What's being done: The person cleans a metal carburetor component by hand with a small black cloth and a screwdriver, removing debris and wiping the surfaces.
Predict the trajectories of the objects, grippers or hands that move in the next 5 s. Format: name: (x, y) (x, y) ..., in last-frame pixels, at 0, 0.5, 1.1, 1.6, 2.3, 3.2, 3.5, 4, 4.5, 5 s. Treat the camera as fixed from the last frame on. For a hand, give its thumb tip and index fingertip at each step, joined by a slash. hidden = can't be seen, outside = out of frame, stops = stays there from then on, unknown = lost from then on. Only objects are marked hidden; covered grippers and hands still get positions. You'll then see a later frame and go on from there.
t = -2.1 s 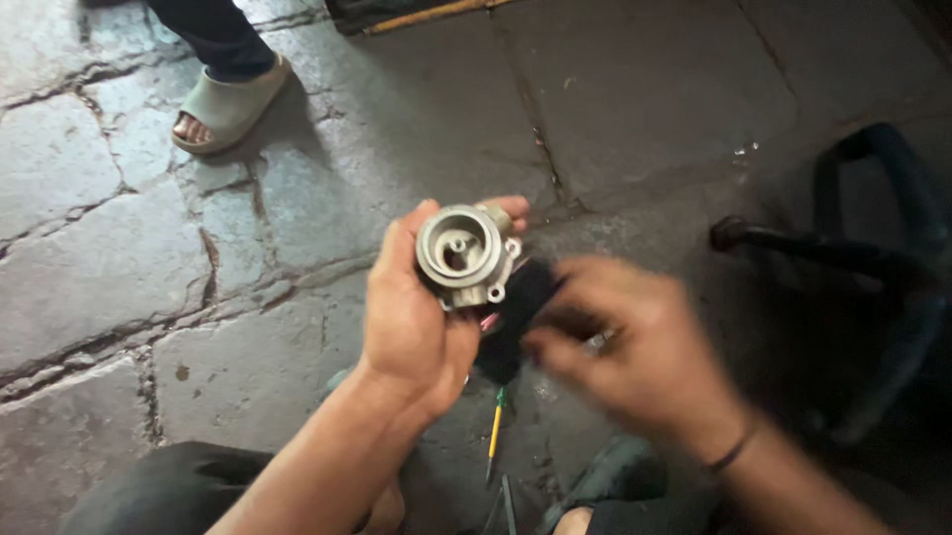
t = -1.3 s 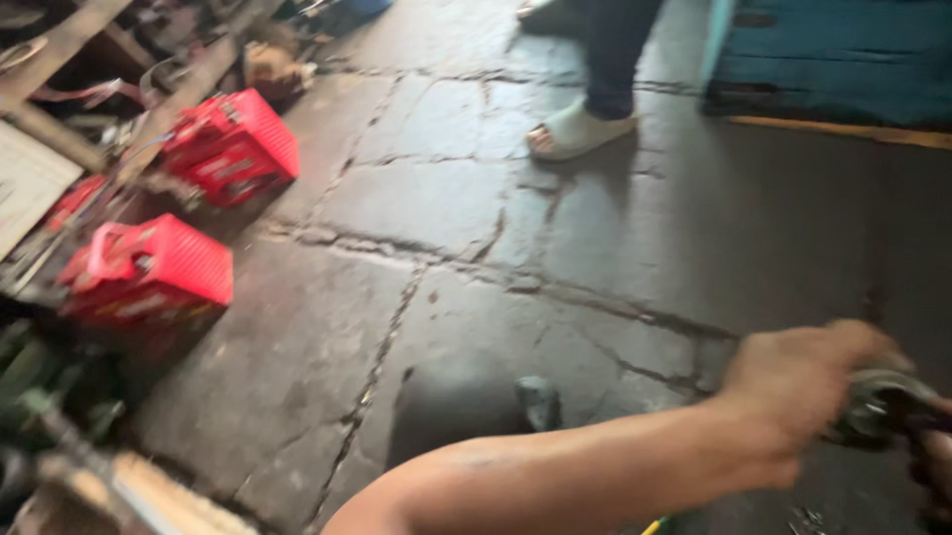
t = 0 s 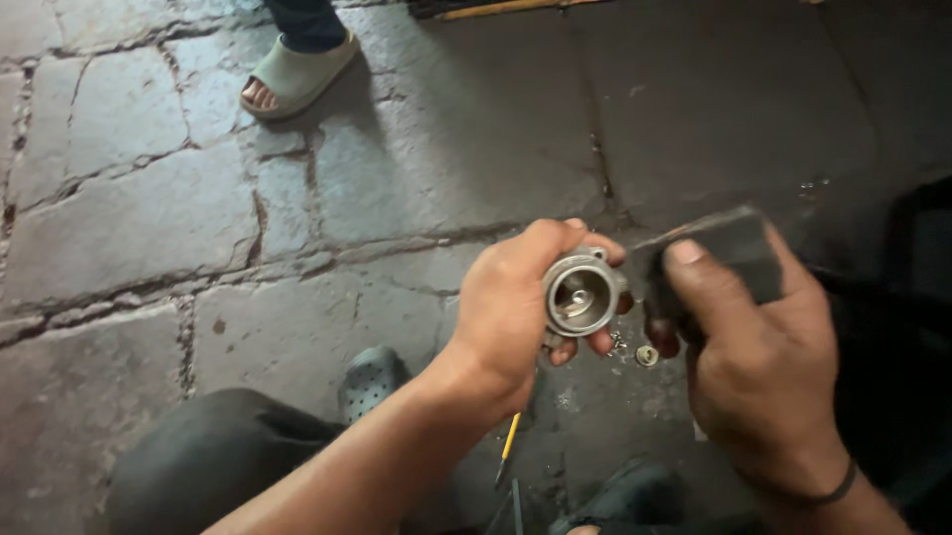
silver metal carburetor body: (582, 294) (583, 305) (582, 313) (574, 302) (561, 282) (580, 322) (578, 315) (549, 277) (569, 295) (576, 314)
dark folded sandpaper piece: (717, 265) (679, 269) (677, 276) (675, 282) (674, 281) (680, 278) (679, 269) (695, 268) stops
left hand: (565, 223)/(614, 260) (561, 233)/(616, 269) (563, 237)/(597, 272) (561, 226)/(607, 262) (557, 216)/(602, 255) (579, 230)/(605, 277) (575, 226)/(602, 281) (539, 202)/(590, 246) (551, 232)/(602, 250) (575, 235)/(608, 263)
right hand: (675, 254)/(665, 254) (627, 270)/(628, 239) (625, 270)/(628, 247) (620, 273)/(623, 248) (623, 275)/(629, 248) (622, 285)/(624, 248) (619, 282)/(620, 231) (647, 270)/(669, 261) (634, 276)/(627, 254) (626, 283)/(615, 259)

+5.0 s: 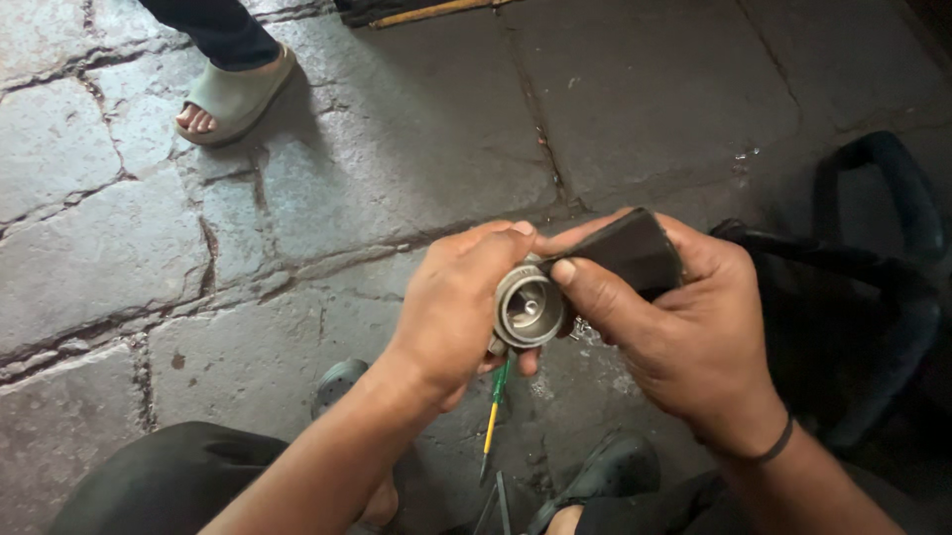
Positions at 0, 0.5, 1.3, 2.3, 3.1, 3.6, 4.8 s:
silver metal carburetor body: (527, 306) (520, 308) (549, 372) (510, 276) (525, 290) (532, 305) (528, 295)
dark folded sandpaper piece: (625, 256) (630, 269) (605, 306) (615, 255) stops
left hand: (518, 228)/(553, 254) (483, 179)/(549, 291) (518, 200)/(557, 331) (472, 198)/(541, 235) (502, 185)/(550, 245) (506, 198)/(556, 262) (504, 207)/(546, 264)
right hand: (568, 271)/(557, 249) (572, 291)/(560, 270) (565, 338)/(550, 319) (564, 272)/(562, 255) (563, 265)/(556, 250) (563, 266)/(548, 248) (563, 274)/(559, 265)

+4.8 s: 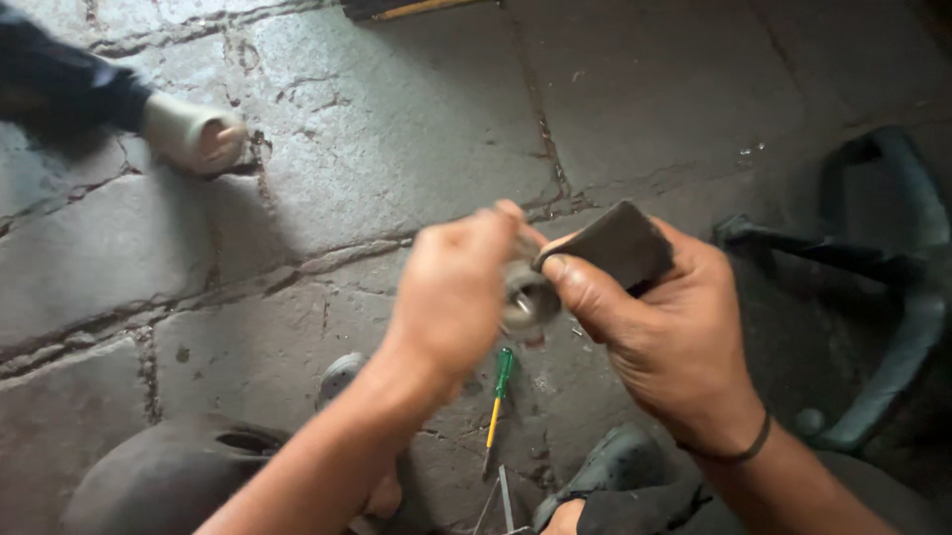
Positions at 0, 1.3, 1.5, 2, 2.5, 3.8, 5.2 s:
silver metal carburetor body: (527, 294) (522, 266) (532, 275) (550, 284) (517, 267) (523, 281) (519, 312)
dark folded sandpaper piece: (616, 250) (621, 266) (626, 262) (626, 267) (637, 252) (611, 256) (600, 275)
left hand: (502, 207)/(544, 264) (472, 194)/(545, 228) (489, 200)/(556, 237) (502, 188)/(566, 230) (506, 192)/(565, 218) (494, 192)/(543, 224) (490, 203)/(550, 272)
right hand: (561, 273)/(557, 264) (567, 257)/(585, 272) (575, 260)/(584, 266) (586, 262)/(591, 257) (593, 260)/(594, 252) (561, 267)/(562, 262) (561, 289)/(556, 262)

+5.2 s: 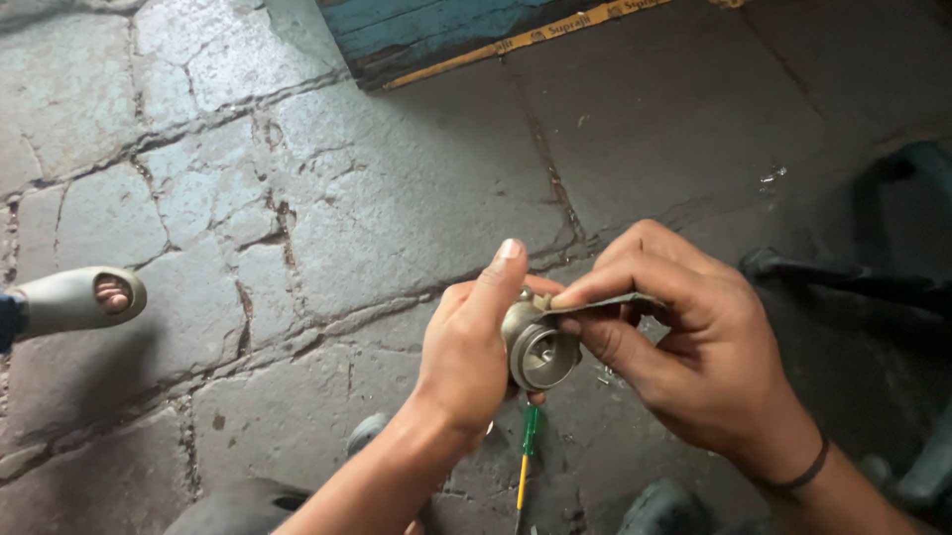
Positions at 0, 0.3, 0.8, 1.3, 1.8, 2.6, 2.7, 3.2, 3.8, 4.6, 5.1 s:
silver metal carburetor body: (540, 346) (537, 338) (543, 335) (525, 330) (529, 334) (560, 386) (549, 370) (551, 380) (546, 363) (524, 333) (520, 333)
dark folded sandpaper piece: (610, 309) (617, 300) (633, 305) (660, 282) (636, 293) (608, 361) (628, 343) (588, 401) (599, 336) (636, 296) (627, 318)
left hand: (504, 246)/(568, 306) (493, 238)/(565, 307) (490, 228)/(573, 304) (464, 215)/(569, 302) (462, 216)/(573, 298) (508, 239)/(567, 351) (514, 241)/(565, 358) (533, 242)/(562, 375) (507, 234)/(562, 350) (463, 210)/(560, 301) (463, 218)/(556, 304)
right hand: (574, 325)/(567, 300) (573, 322)/(570, 304) (581, 328)/(583, 306) (619, 296)/(618, 286) (599, 319)/(592, 306) (583, 366)/(566, 337) (600, 358)/(575, 332) (603, 393)/(555, 365) (617, 337)/(564, 314) (590, 312)/(582, 305) (572, 328)/(571, 312)

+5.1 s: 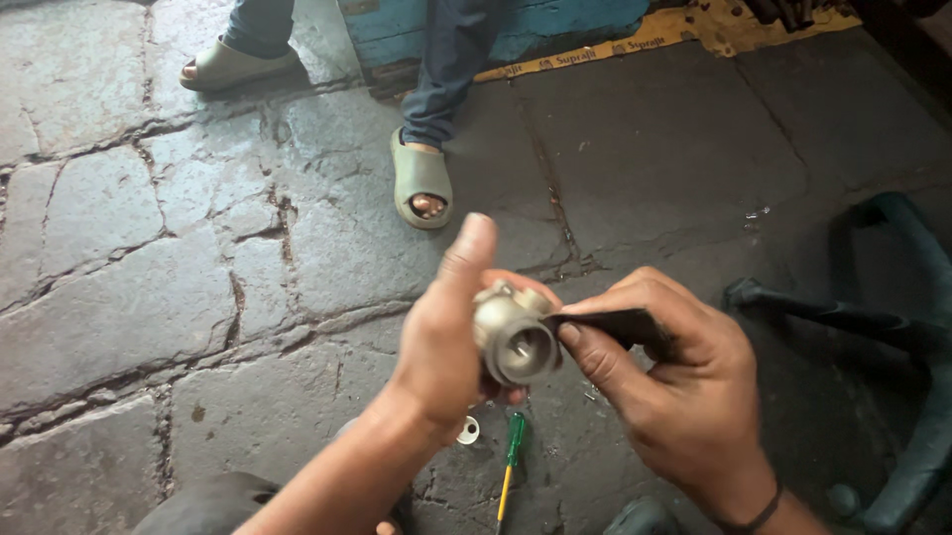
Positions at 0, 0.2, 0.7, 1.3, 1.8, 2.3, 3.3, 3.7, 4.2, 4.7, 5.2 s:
silver metal carburetor body: (515, 337) (517, 338) (482, 320) (499, 333) (496, 327) (507, 335) (507, 314) (549, 352) (527, 346) (517, 329) (513, 321)
dark folded sandpaper piece: (617, 328) (614, 324) (656, 293) (647, 302) (614, 331) (583, 340) (645, 310) (634, 310) (611, 328) (597, 326) (602, 314)
left hand: (469, 224)/(550, 313) (478, 232)/(559, 319) (419, 204)/(541, 290) (465, 272)/(504, 282) (478, 259)/(499, 277) (485, 288)/(527, 272) (492, 254)/(536, 299) (543, 286)/(567, 315) (538, 279)/(548, 304) (520, 268)/(518, 281) (508, 262)/(522, 271)
right hand: (565, 334)/(565, 319) (565, 331)/(569, 310) (612, 298)/(613, 295) (614, 309)/(609, 292) (587, 333)/(593, 314) (562, 333)/(559, 319) (617, 314)/(607, 298) (601, 322)/(594, 310) (568, 344)/(573, 342) (550, 345)/(557, 334) (557, 323)/(575, 305)

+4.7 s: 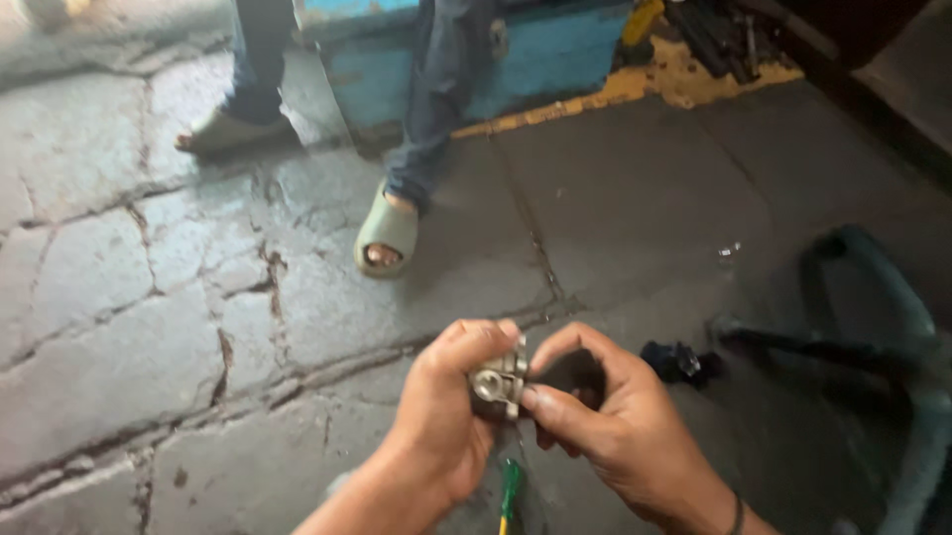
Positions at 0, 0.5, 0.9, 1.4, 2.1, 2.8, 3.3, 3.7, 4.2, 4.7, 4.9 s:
dark folded sandpaper piece: (573, 377) (576, 366) (577, 378) (571, 391) (575, 389) (578, 389) (581, 377) (577, 381) (582, 386) (558, 403) (630, 345)
left hand: (498, 325)/(498, 337) (488, 319)/(502, 326) (507, 331)/(511, 329) (508, 329)/(513, 332) (509, 331)/(514, 329) (510, 331)/(517, 334) (508, 325)/(515, 330) (504, 325)/(511, 332) (506, 323)/(511, 331) (502, 321)/(508, 329) (491, 323)/(501, 327)
right hand: (530, 398)/(537, 386) (535, 376)/(552, 359) (535, 386)/(552, 369) (533, 389)/(551, 375) (532, 392)/(548, 377) (531, 395)/(554, 380) (535, 382)/(556, 367) (531, 389)/(552, 374) (537, 386)/(560, 378) (528, 388)/(550, 376) (580, 355)/(598, 345)

